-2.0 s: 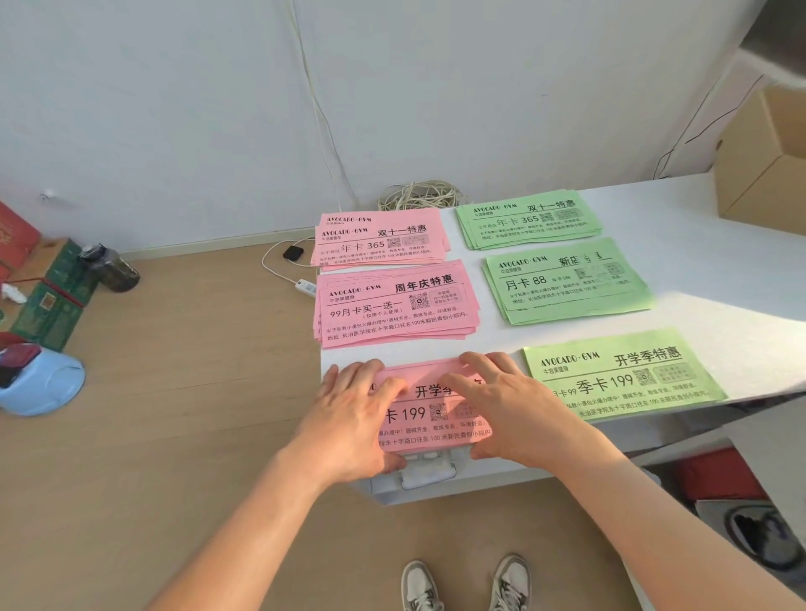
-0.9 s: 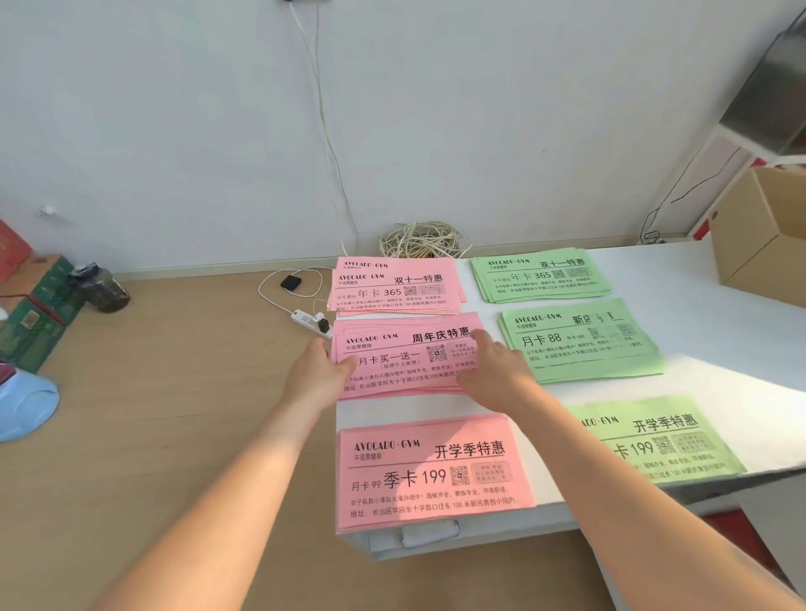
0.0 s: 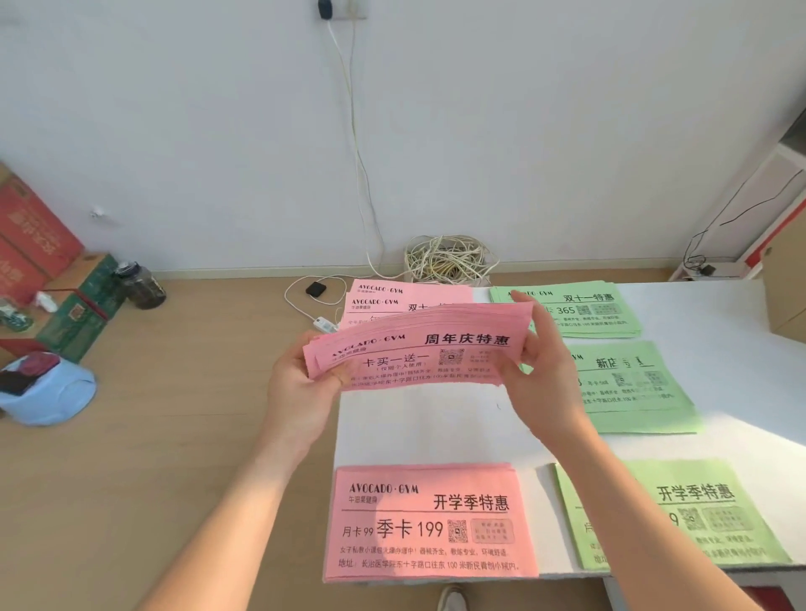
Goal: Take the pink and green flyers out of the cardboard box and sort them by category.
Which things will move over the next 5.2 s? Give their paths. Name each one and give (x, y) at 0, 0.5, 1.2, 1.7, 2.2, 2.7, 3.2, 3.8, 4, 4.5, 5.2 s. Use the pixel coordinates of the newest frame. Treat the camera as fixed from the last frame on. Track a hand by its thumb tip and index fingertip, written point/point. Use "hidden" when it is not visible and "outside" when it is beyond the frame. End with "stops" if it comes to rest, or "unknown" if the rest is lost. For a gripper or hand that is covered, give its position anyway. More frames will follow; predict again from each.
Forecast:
pink anniversary flyer stack: (418, 349) (419, 365) (412, 366) (412, 373) (412, 369) (410, 374) (417, 397) stops
left hand: (355, 364)/(348, 346) (364, 390)/(357, 354) (362, 331)/(363, 334) (369, 373)/(355, 344) (368, 380)/(367, 356) (355, 381)/(361, 356) (392, 443)/(399, 343) (392, 432)/(399, 345) (391, 433)/(400, 352) (375, 435)/(354, 359) (374, 418)/(365, 384)
right hand: (500, 354)/(509, 295) (468, 368)/(500, 303) (478, 375)/(463, 331) (480, 378)/(469, 354) (482, 376)/(469, 346) (487, 384)/(471, 352) (492, 391)/(460, 366) (485, 384)/(468, 342) (487, 385)/(479, 344) (484, 388)/(486, 349) (478, 395)/(482, 354)

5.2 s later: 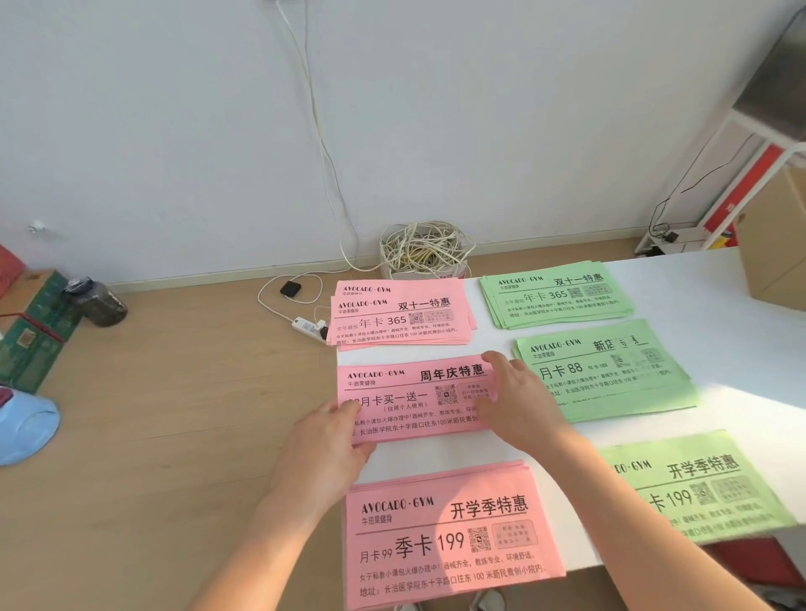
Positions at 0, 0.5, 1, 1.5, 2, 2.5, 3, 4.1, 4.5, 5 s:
green 88 monthly-card flyer stack: (603, 369) (603, 369) (610, 369) (634, 366) (642, 329) (629, 342) (630, 348) (605, 372) stops
left hand: (379, 432)/(365, 395) (459, 388)/(469, 375) (588, 378)/(549, 353) (646, 346)/(596, 339) (615, 349)/(607, 306) (571, 354)/(603, 301) (559, 352)/(589, 327) (597, 411)/(581, 333) (597, 410)/(585, 330) (597, 411)/(586, 330)
right hand: (484, 394)/(483, 351) (656, 358)/(667, 322) (665, 353)/(666, 328) (651, 366)/(668, 349) (690, 324)/(709, 264) (676, 343)/(684, 295) (674, 348)/(667, 309) (694, 358)/(634, 323) (665, 389)/(642, 307) (666, 404)/(624, 333)

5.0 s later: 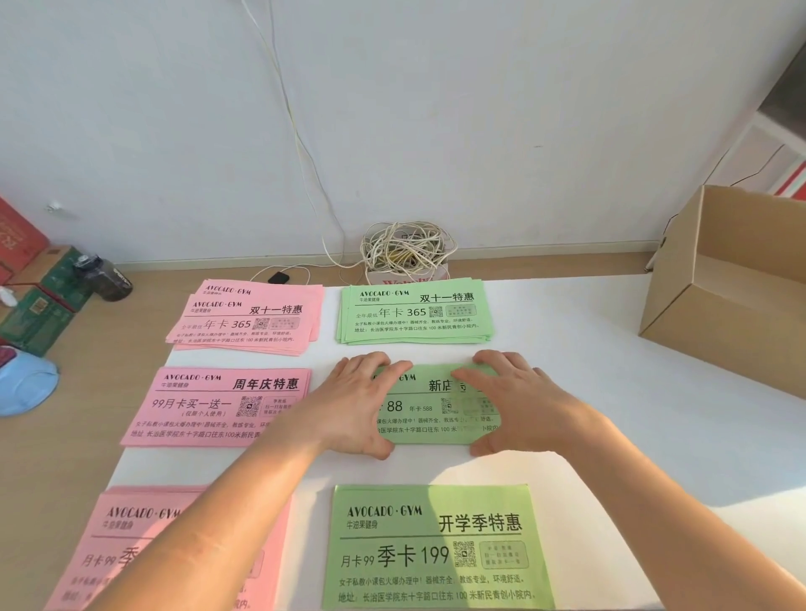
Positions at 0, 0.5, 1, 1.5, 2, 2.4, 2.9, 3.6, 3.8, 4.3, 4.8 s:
pink 365 annual-card flyer stack: (247, 316) (247, 316) (247, 316) (234, 315) (202, 276) (213, 292) (222, 292) (226, 287) (227, 289) (243, 315) (247, 317)
left hand: (393, 444)/(410, 354) (393, 417)/(385, 337) (163, 337)/(169, 309) (194, 330)/(196, 316) (155, 302)/(147, 276) (174, 305)/(149, 249) (179, 295)/(171, 252) (185, 274)/(194, 253) (176, 272)/(192, 259) (186, 301)/(196, 278) (203, 304)/(205, 269)
right hand: (468, 447)/(451, 362) (453, 424)/(454, 331) (276, 341)/(288, 307) (279, 344)/(283, 303) (274, 277)/(283, 222) (280, 304)/(266, 252) (292, 304)/(269, 267) (286, 293)/(266, 254) (287, 296)/(267, 261) (307, 312)/(284, 275) (302, 309)/(286, 271)

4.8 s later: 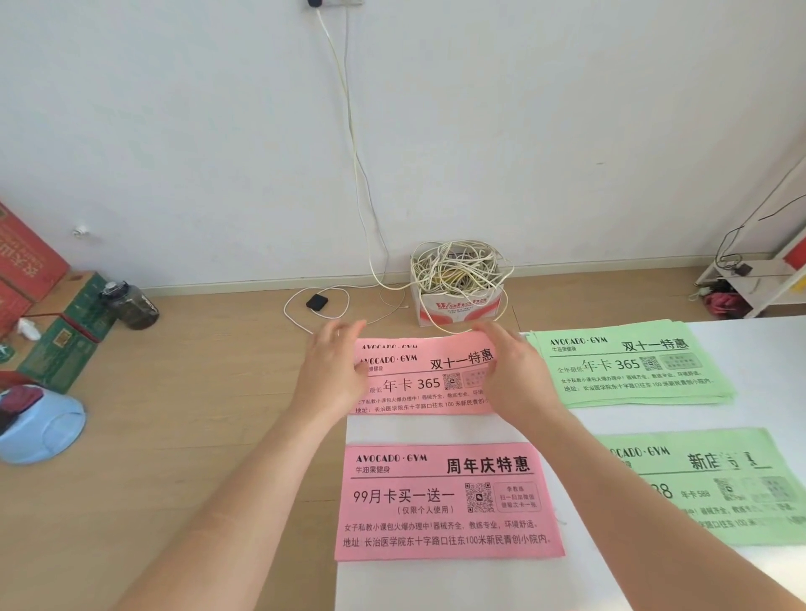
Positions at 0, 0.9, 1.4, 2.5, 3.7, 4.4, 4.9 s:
green 365 annual-card flyer stack: (628, 364) (628, 364) (628, 364) (623, 362) (673, 335) (673, 341) (672, 329)
left hand: (368, 359)/(364, 317) (417, 423)/(420, 339) (401, 421)/(421, 349) (602, 372)/(566, 359) (607, 354)/(629, 283) (592, 348)/(622, 310) (592, 350)/(629, 295)
right hand: (501, 366)/(473, 319) (460, 411)/(463, 354) (479, 408)/(466, 362) (695, 378)/(695, 341) (748, 341)/(751, 275) (740, 335)/(754, 291) (739, 336)/(745, 285)

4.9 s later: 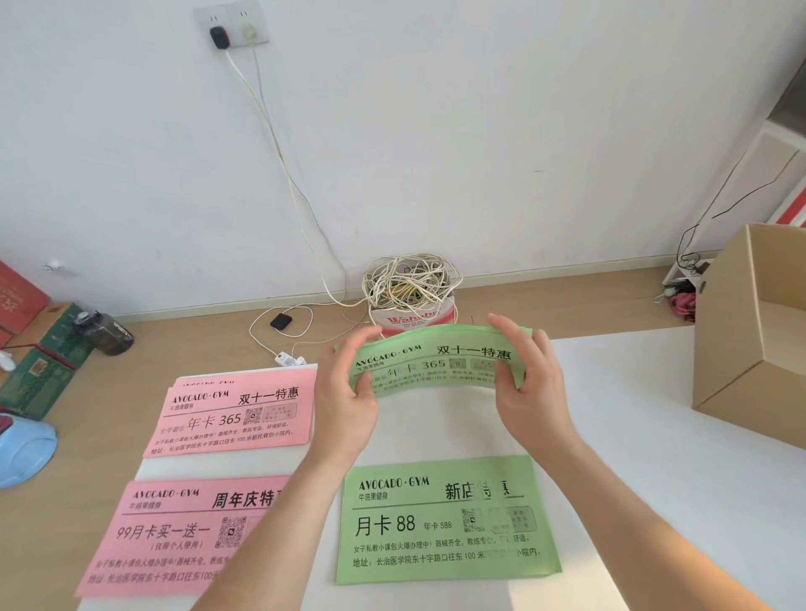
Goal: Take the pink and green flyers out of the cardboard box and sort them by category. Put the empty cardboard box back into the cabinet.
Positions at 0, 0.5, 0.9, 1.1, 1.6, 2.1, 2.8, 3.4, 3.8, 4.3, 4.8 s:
green 365 annual-card flyer stack: (435, 359) (431, 373) (426, 363) (426, 373) (419, 399) (424, 397) (426, 389) (418, 389) stops
left hand: (365, 381)/(379, 328) (369, 387)/(359, 332) (367, 389)/(345, 315) (360, 395)/(343, 321) (355, 410)/(346, 344) (407, 438)/(407, 367) (406, 429)/(416, 350) (393, 586)/(428, 458) (391, 592)/(431, 461) (421, 502)/(443, 495) (743, 517)/(773, 491)
right hand: (505, 362)/(482, 315) (495, 382)/(492, 332) (497, 379)/(483, 321) (499, 390)/(474, 331) (493, 401)/(470, 336) (495, 396)/(485, 348) (470, 420)/(479, 355) (503, 588)/(448, 463) (499, 578)/(449, 460) (609, 549)/(618, 468) outside

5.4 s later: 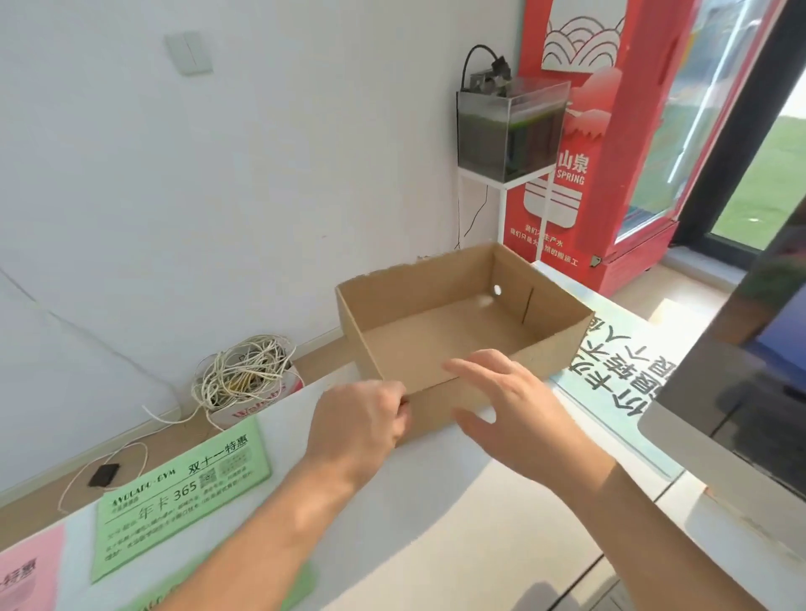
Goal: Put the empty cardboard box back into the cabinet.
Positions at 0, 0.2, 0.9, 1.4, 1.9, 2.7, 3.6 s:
open brown cardboard box: (456, 338) (408, 376) (408, 411) outside hidden outside outside
left hand: (403, 405)/(393, 408) (445, 484)/(444, 486) (330, 494)/(333, 500) outside unknown
right hand: (455, 409)/(439, 361) (426, 510)/(433, 487) (529, 437)/(535, 411) outside unknown

